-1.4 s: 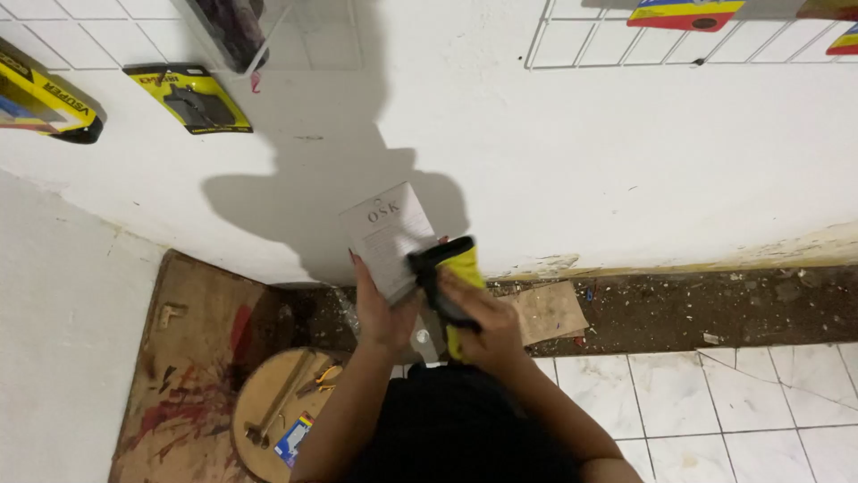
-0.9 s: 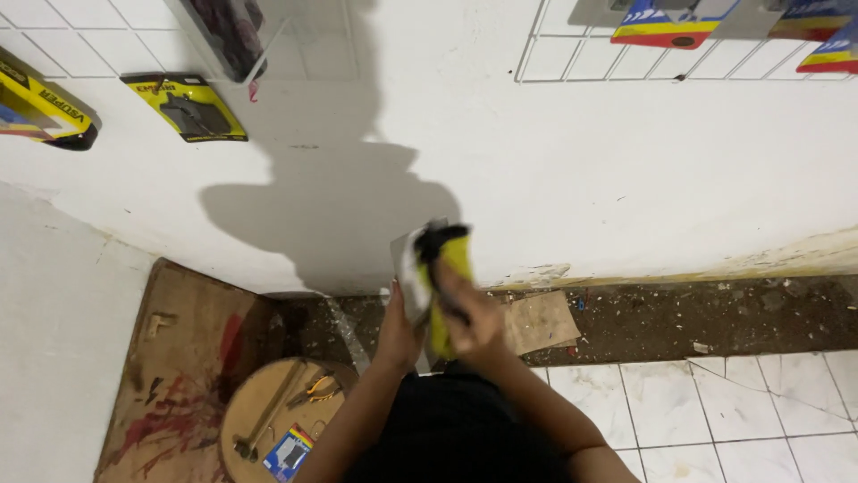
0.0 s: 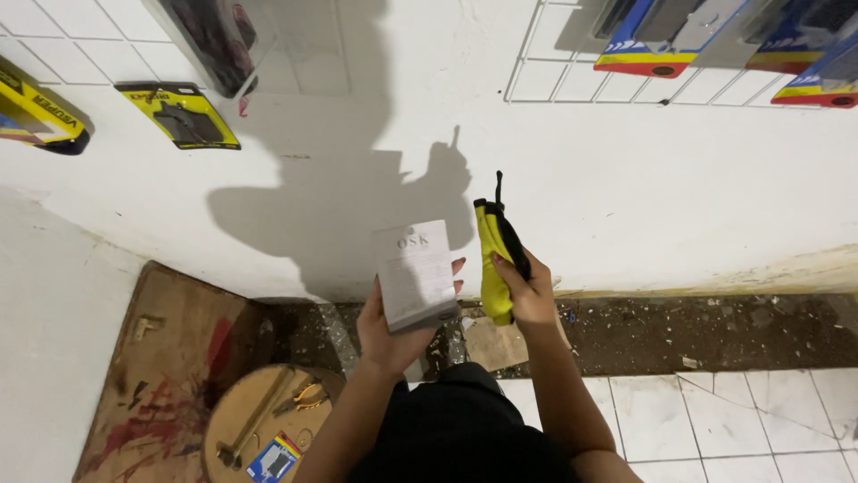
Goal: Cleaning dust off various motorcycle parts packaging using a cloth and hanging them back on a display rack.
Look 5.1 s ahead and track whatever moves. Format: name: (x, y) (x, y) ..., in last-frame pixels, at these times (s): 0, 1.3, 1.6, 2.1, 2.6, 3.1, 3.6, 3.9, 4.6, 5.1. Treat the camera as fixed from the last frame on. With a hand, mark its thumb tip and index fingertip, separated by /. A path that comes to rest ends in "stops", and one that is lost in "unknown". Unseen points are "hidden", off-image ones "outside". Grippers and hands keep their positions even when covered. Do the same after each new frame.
blue OSK brake pad package: (416, 275) (404, 250) (404, 284) (405, 276) (382, 243) (377, 247) (317, 208) (257, 174) (264, 188) (267, 195)
yellow and black cloth: (500, 258) (416, 301) (424, 275) (439, 264) (404, 302) (431, 289) (469, 269) (470, 271) (465, 274) (464, 275)
left hand: (377, 267)/(421, 245) (378, 275)/(384, 258) (392, 286)/(403, 270) (400, 296)/(404, 277) (362, 276)/(366, 255) (354, 267)/(372, 254) (282, 210)/(302, 200) (203, 175)/(232, 174) (214, 178)/(242, 177) (221, 183)/(251, 178)
right hand: (499, 264)/(502, 240) (422, 338)/(404, 306) (432, 321)/(422, 281) (436, 289)/(424, 259) (406, 343)/(393, 306) (434, 318)/(419, 293) (466, 277)/(464, 251) (468, 281)/(469, 254) (461, 283)/(461, 259) (461, 285)/(462, 261)

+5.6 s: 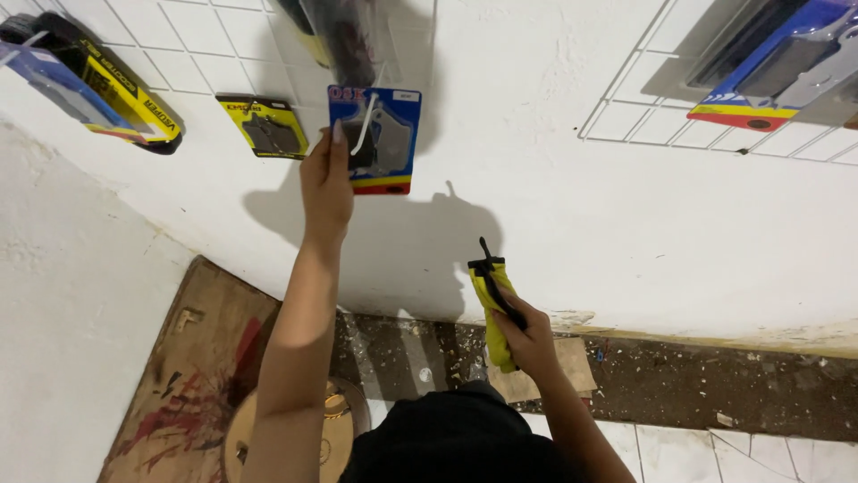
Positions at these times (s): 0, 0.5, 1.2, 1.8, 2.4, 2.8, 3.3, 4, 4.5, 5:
yellow brake pad package: (265, 126) (265, 126) (267, 132) (263, 151) (417, 274) (452, 283) (456, 321) (451, 284) (455, 316) (454, 303)
yellow and black cloth: (496, 307) (500, 310) (503, 307) (501, 314) (442, 310) (465, 328) (485, 303) (464, 317) (491, 305) (500, 308)
left hand: (339, 135)/(357, 128) (288, 153)/(315, 157) (290, 149)/(250, 153) (270, 164)/(259, 161) (420, 335)/(406, 287) (408, 315)/(456, 304) (465, 352)/(447, 310) (433, 329)/(435, 306) (431, 323)/(443, 305) (420, 292)/(440, 309)
right hand: (493, 314)/(493, 293) (492, 318)/(495, 296) (498, 315)/(502, 293) (495, 320)/(499, 302) (443, 336)/(430, 311) (461, 357)/(455, 326) (481, 329)/(481, 294) (478, 357)/(462, 321) (485, 347)/(478, 308) (492, 344)/(482, 301)

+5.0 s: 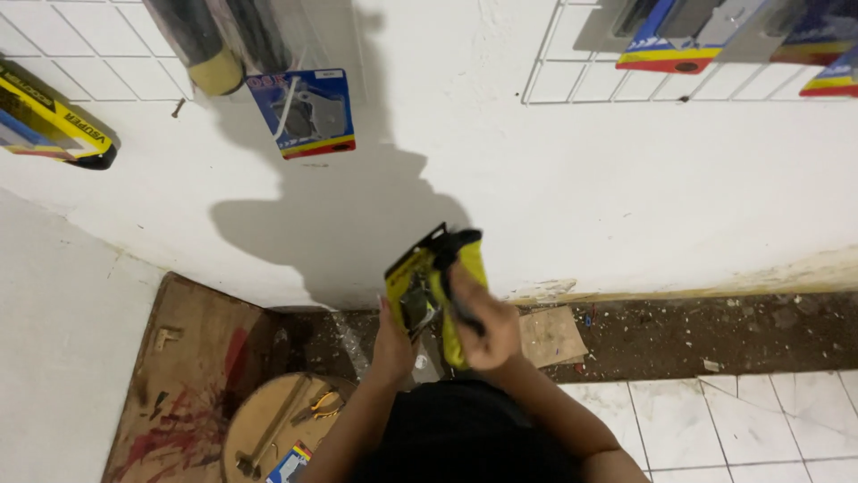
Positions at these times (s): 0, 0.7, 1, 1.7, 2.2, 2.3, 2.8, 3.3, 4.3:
yellow brake pad package: (416, 286) (418, 276) (421, 259) (398, 268) (371, 274) (378, 282) (383, 279) (384, 283) (405, 291)
yellow and black cloth: (460, 284) (443, 281) (434, 289) (425, 295) (419, 322) (441, 299) (450, 291) (452, 296) (441, 297)
left hand: (384, 280)/(411, 293) (431, 326)/(413, 290) (423, 319)/(422, 291) (404, 310)/(392, 282) (374, 298)/(379, 284) (420, 318)/(377, 291) (365, 299)/(398, 290) (396, 325)/(372, 310) (408, 304)/(421, 333)
right hand: (455, 321)/(441, 280) (445, 310)/(435, 282) (439, 317)/(427, 288) (430, 335)/(411, 303) (434, 349)/(412, 323) (445, 331)/(426, 302) (453, 317)/(436, 295) (449, 325)/(442, 295) (448, 319)/(434, 288)

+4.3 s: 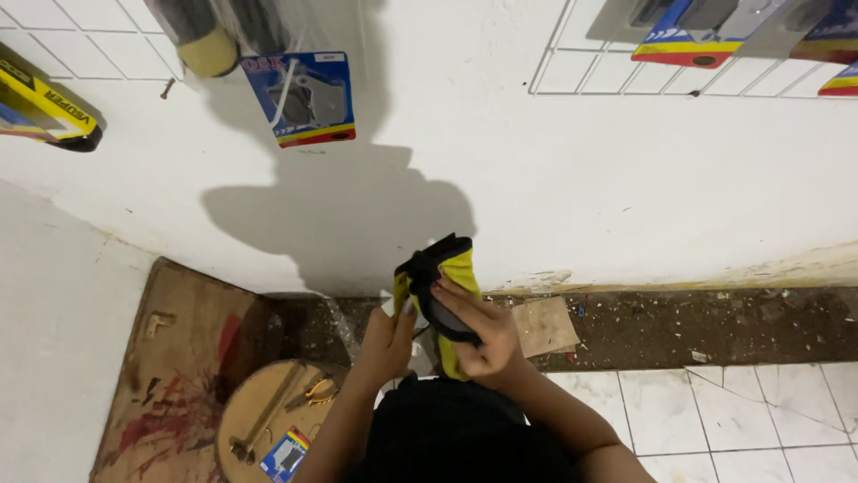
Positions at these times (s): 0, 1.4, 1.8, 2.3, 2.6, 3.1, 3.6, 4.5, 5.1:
yellow brake pad package: (406, 288) (415, 275) (415, 281) (412, 283) (408, 287) (418, 280) (405, 259) (400, 254) (396, 278)
yellow and black cloth: (444, 295) (434, 298) (437, 294) (429, 300) (438, 296) (460, 266) (434, 293) (413, 313) (435, 284)
left hand: (409, 302)/(422, 332) (423, 318)/(425, 324) (430, 317)/(431, 304) (426, 318)/(419, 342) (421, 320)/(427, 311) (423, 313)/(437, 309) (389, 302)/(412, 302) (351, 285)/(423, 251) (414, 326)/(395, 303)
right hand: (450, 318)/(436, 287) (453, 330)/(436, 299) (447, 330)/(432, 294) (442, 324)/(423, 296) (451, 328)/(434, 291) (464, 297)/(449, 260) (448, 328)/(431, 293) (423, 342)/(403, 316) (430, 305)/(425, 286)

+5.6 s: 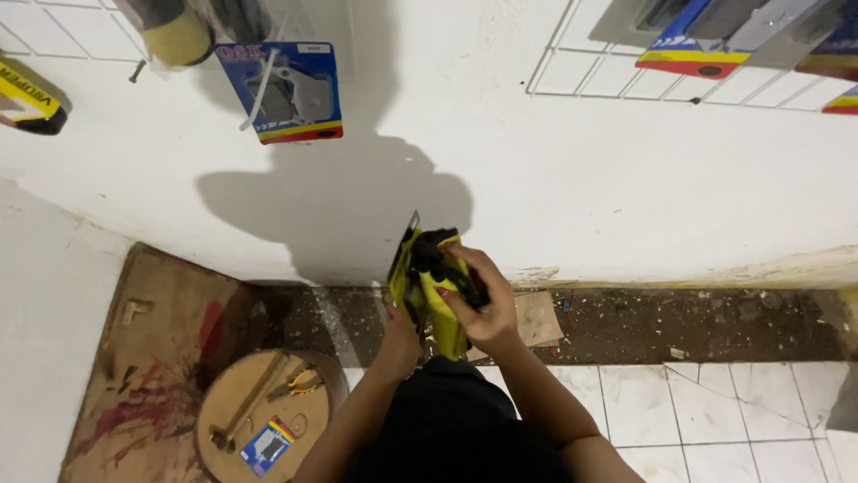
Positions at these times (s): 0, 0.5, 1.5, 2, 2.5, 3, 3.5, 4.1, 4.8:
yellow brake pad package: (405, 271) (426, 251) (424, 258) (429, 247) (431, 267) (407, 266) (431, 294) (402, 269) (405, 278)
yellow and black cloth: (441, 286) (454, 314) (450, 312) (444, 300) (450, 293) (437, 331) (459, 285) (446, 309) (456, 301)
left hand: (402, 323)/(400, 301) (409, 294)/(437, 258) (407, 275)/(442, 278) (422, 256)/(453, 255) (396, 279)/(431, 279) (382, 291)/(427, 277) (403, 291)/(429, 277) (372, 280)/(400, 281) (369, 290)/(395, 292)
right hand: (439, 293)/(445, 265) (456, 309)/(454, 290) (446, 315)/(453, 289) (444, 300)/(450, 278) (450, 294)/(454, 277) (438, 327)/(442, 310) (455, 294)/(458, 273) (452, 309)/(452, 289) (461, 297)/(463, 278)

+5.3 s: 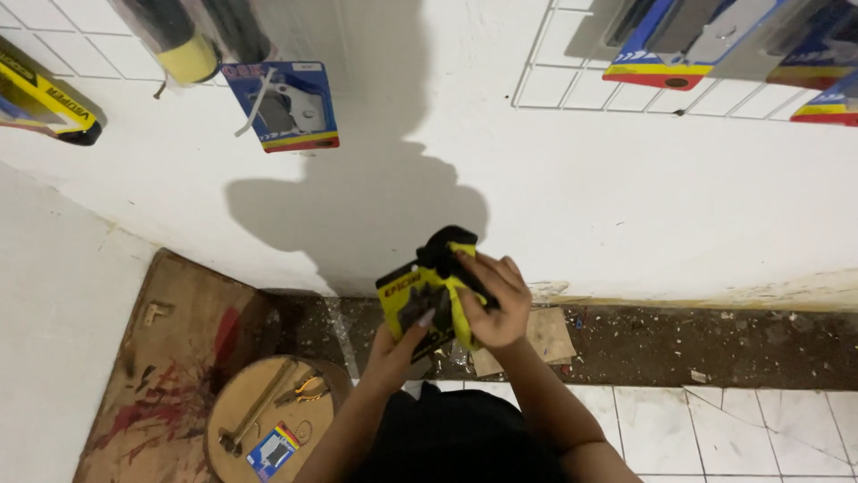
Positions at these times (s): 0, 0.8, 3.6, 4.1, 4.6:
yellow brake pad package: (416, 307) (413, 312) (412, 292) (407, 283) (418, 278)
yellow and black cloth: (456, 276) (433, 299) (447, 297) (441, 309) (432, 307)
left hand: (418, 325)/(422, 306) (428, 343)/(436, 337) (413, 327)/(406, 309) (397, 317)/(420, 310) (411, 302)/(425, 296)
right hand: (455, 285)/(458, 263) (435, 301)/(434, 280) (445, 300)/(451, 283) (446, 307)/(446, 288) (440, 311)/(441, 291)

